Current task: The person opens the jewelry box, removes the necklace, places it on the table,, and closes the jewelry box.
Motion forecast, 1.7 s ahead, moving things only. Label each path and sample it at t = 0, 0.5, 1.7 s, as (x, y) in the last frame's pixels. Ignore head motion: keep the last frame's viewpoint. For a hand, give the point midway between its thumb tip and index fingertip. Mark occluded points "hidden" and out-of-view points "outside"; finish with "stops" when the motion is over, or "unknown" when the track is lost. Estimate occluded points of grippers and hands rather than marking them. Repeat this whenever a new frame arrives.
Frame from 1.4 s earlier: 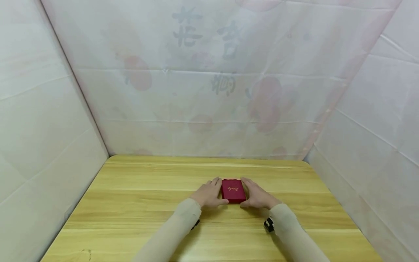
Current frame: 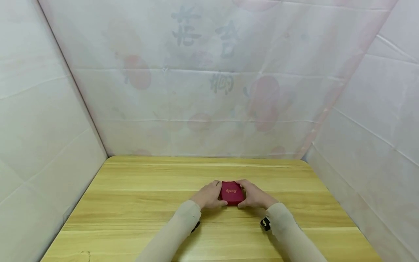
red jewelry box lid with gold lettering: (232, 192) (229, 194) (223, 201)
left hand: (231, 194) (229, 197) (223, 205)
right hand: (242, 195) (240, 198) (233, 204)

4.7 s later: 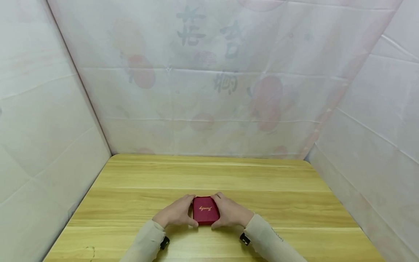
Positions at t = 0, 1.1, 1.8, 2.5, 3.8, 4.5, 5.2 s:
red jewelry box lid with gold lettering: (206, 209) (206, 209) (207, 206) (208, 202) (208, 195) stops
left hand: (204, 211) (204, 213) (204, 208) (205, 203) (206, 195) stops
right hand: (215, 214) (216, 213) (217, 209) (217, 205) (218, 198) stops

